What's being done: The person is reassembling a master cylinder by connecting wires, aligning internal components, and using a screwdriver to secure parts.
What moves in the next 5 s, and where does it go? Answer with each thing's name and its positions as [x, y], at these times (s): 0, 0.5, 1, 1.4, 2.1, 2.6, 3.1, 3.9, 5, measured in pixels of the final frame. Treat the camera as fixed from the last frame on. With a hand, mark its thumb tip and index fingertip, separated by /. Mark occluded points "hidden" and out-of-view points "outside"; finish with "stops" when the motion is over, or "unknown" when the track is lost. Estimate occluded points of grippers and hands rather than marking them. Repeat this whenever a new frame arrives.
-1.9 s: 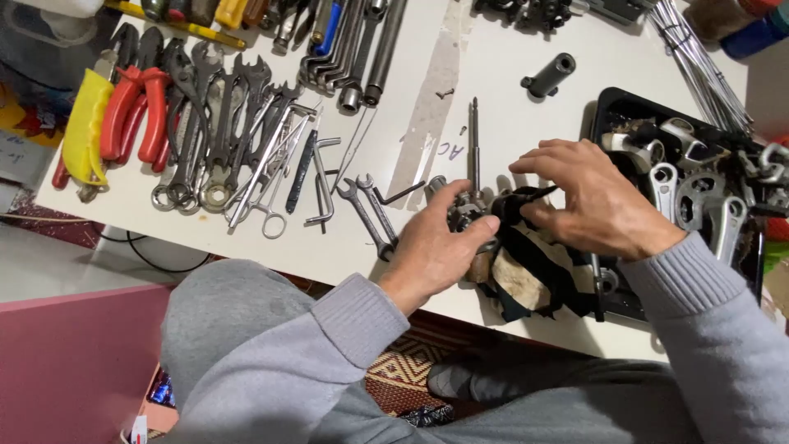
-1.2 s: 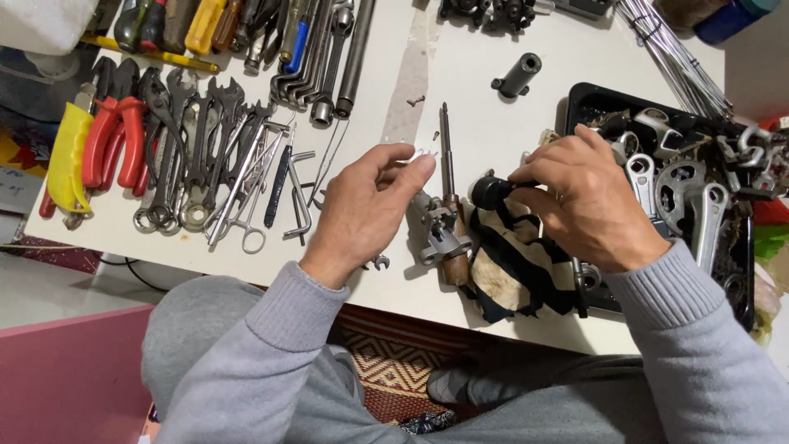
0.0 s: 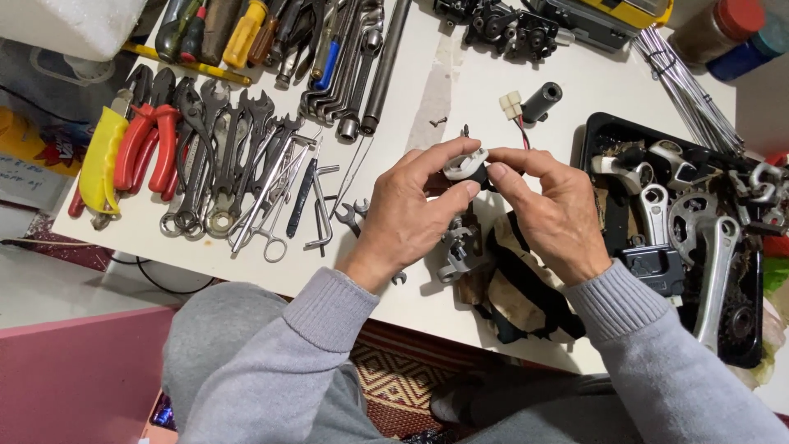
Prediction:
left hand: [472, 186]/[472, 139] [472, 191]/[481, 147] [468, 194]/[482, 155] [467, 196]/[486, 158] [462, 195]/[480, 158] [469, 198]/[482, 157] [461, 193]/[475, 154] [475, 195]/[479, 163] [465, 187]/[464, 151]
right hand: [494, 167]/[485, 155] [480, 162]/[476, 156] [478, 169]/[476, 166] [480, 177]/[482, 173] [478, 174]/[475, 169] [479, 173]/[479, 166] [475, 174]/[474, 164] [484, 178]/[487, 165] [477, 181]/[480, 172]

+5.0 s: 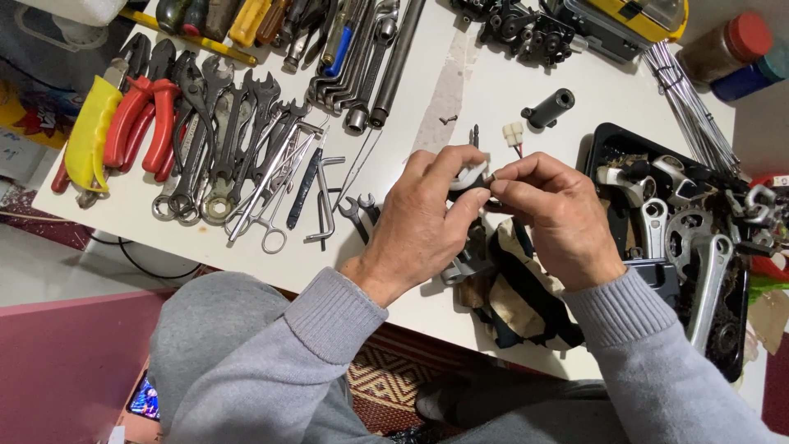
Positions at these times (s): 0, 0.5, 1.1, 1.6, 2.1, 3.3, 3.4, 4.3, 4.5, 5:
black and white switch with wires and plug: [470, 178] [451, 174] [446, 168] [486, 182] [521, 210] [576, 277] [576, 278] [601, 311] [610, 315] [578, 297]
small dark screw: [489, 183] [475, 129] [455, 121] stops
left hand: [481, 189]/[482, 153] [472, 185]/[465, 153] [464, 182]/[461, 146] [498, 204]/[495, 156] [538, 242]/[527, 186] [470, 238]/[440, 240] [471, 235]/[445, 243] [479, 230]/[466, 231] [479, 236]/[473, 243] [492, 235]/[468, 223]
right hand: [491, 184]/[494, 175] [481, 135]/[489, 130] [475, 125]/[474, 122] [538, 230]/[530, 212] [575, 242]/[581, 226] [611, 292]/[611, 268] [611, 297]/[608, 268] [638, 328]/[630, 291] [649, 335]/[639, 296] [616, 313]/[612, 286]

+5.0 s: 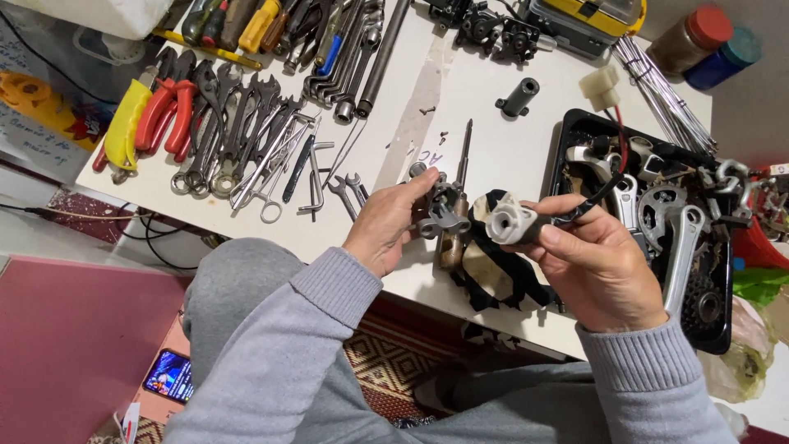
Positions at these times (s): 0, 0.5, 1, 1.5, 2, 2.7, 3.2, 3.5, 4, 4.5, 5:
black and white switch with wires and plug: [514, 223] [497, 212] [490, 204] [494, 200] [503, 197] [520, 240] [526, 227] [545, 227] [557, 219] stops
gray metal cylinder housing: [440, 207] [452, 202] [450, 195] [453, 189] [459, 192] [463, 193] [462, 193] [440, 188] [434, 212] [436, 220] [421, 236]
left hand: [439, 174]/[432, 181] [432, 167]/[431, 174] [439, 174]/[429, 175] [446, 178]/[430, 173] [446, 180]/[428, 173] [452, 182]/[429, 159] [473, 201]/[431, 166] [456, 178]/[408, 160] [440, 183]/[401, 165] [433, 181]/[424, 173] [434, 190]/[424, 182]
right hand: [546, 234]/[541, 211] [523, 222]/[520, 205] [515, 212]/[516, 200] [517, 206]/[517, 193] [533, 204]/[534, 192] [529, 193]/[518, 210] [479, 213]/[487, 206] [505, 210]/[506, 206] [520, 205]/[518, 210] stops

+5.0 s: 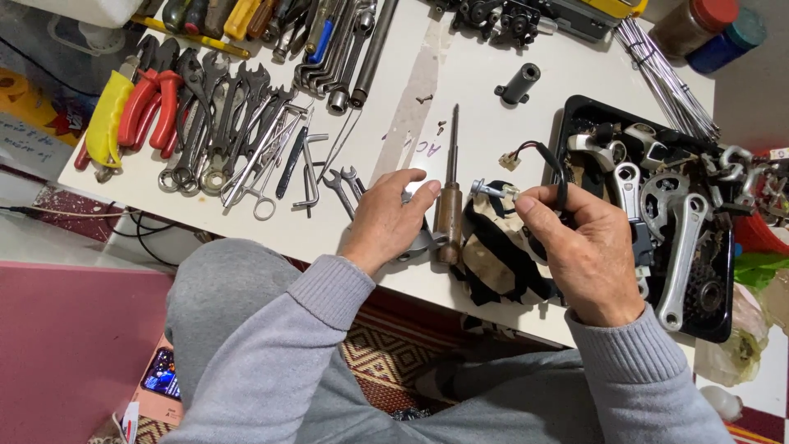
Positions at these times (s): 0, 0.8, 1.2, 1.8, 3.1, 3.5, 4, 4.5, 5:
black and white switch with wires and plug: [562, 212] [563, 213] [560, 217] [558, 220] [549, 223] [543, 209] [540, 211] [534, 210] [534, 210]
gray metal cylinder housing: [420, 231] [432, 220] [415, 188] stops
short silver shaft with collar: [496, 190] [497, 192] [495, 198] [498, 209] [516, 229] [508, 222] stops
left hand: [433, 184]/[422, 175] [442, 177]/[426, 167] [477, 176]/[478, 181] [474, 215]/[473, 198] [504, 236]/[498, 233] [499, 239]/[494, 226] [500, 234]/[497, 211] [500, 232]/[497, 208] [499, 229]/[500, 217]
right hand: [522, 200]/[520, 203] [523, 201]/[521, 204] [517, 204]/[515, 208] [574, 164]/[542, 172] [564, 185]/[531, 197] [559, 199]/[539, 183] [556, 208]/[547, 180] [548, 215]/[543, 181] [545, 210]/[542, 184]

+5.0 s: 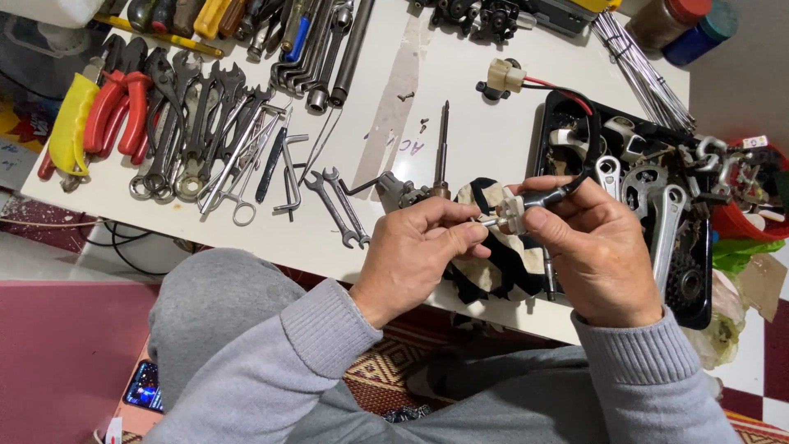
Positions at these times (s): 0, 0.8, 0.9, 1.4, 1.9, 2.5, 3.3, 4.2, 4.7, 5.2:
black and white switch with wires and plug: [518, 211] [523, 212] [521, 213] [522, 212] [527, 211] [522, 204] [519, 203] [541, 200] [541, 205] [539, 207]
gray metal cylinder housing: [397, 192] [397, 192] [397, 192] [397, 192] [397, 192] [397, 192] [397, 192] [413, 208] [419, 208] [421, 202]
short silver shaft with collar: [489, 221] [491, 224] [491, 224] [495, 223] [502, 220] [490, 214] [488, 209] [511, 192] [522, 207] [508, 212]
left hand: [484, 233]/[485, 220] [492, 236]/[493, 226] [493, 236]/[496, 229] [494, 236]/[494, 226] [490, 222]/[500, 222] [471, 210]/[490, 203] [467, 199]/[486, 194] [421, 188]/[390, 185] [421, 183]/[392, 164] [386, 157]/[430, 157]
right hand: [529, 211]/[525, 185] [534, 205]/[529, 190] [532, 208]/[531, 189] [532, 206]/[532, 190] [547, 195]/[538, 190] [536, 204]/[539, 179] [536, 205]/[536, 181] [571, 188]/[543, 189] [576, 200]/[533, 172] [569, 211]/[547, 186]

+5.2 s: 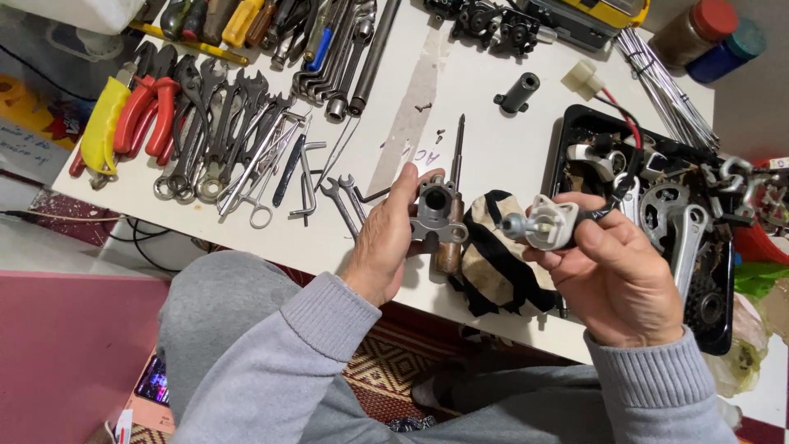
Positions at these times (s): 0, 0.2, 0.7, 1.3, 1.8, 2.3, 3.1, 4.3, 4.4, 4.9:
black and white switch with wires and plug: [555, 223] [541, 224] [527, 223] [518, 217] [517, 216] [507, 221] stops
gray metal cylinder housing: [435, 213] [441, 213] [462, 216] [465, 217] [465, 214] [468, 211] [468, 211] [465, 202] stops
short silver shaft with collar: [523, 227] [499, 221] [486, 216] [483, 210] [483, 214] [483, 216] hidden hidden hidden hidden
left hand: [403, 167]/[446, 168] [415, 175]/[442, 169] [446, 194]/[454, 179] [457, 203]/[462, 178] [451, 201]/[462, 175] [461, 211]/[468, 181] [472, 220]/[479, 186] [479, 225]/[480, 181] [479, 225]/[480, 182] [482, 231]/[479, 180]
right hand: [585, 228]/[563, 202] [558, 229]/[559, 199] [527, 233]/[542, 204] [511, 238]/[533, 203] [508, 236]/[531, 204] [494, 239]/[519, 208] [491, 241]/[517, 210] [497, 241]/[515, 210] stops

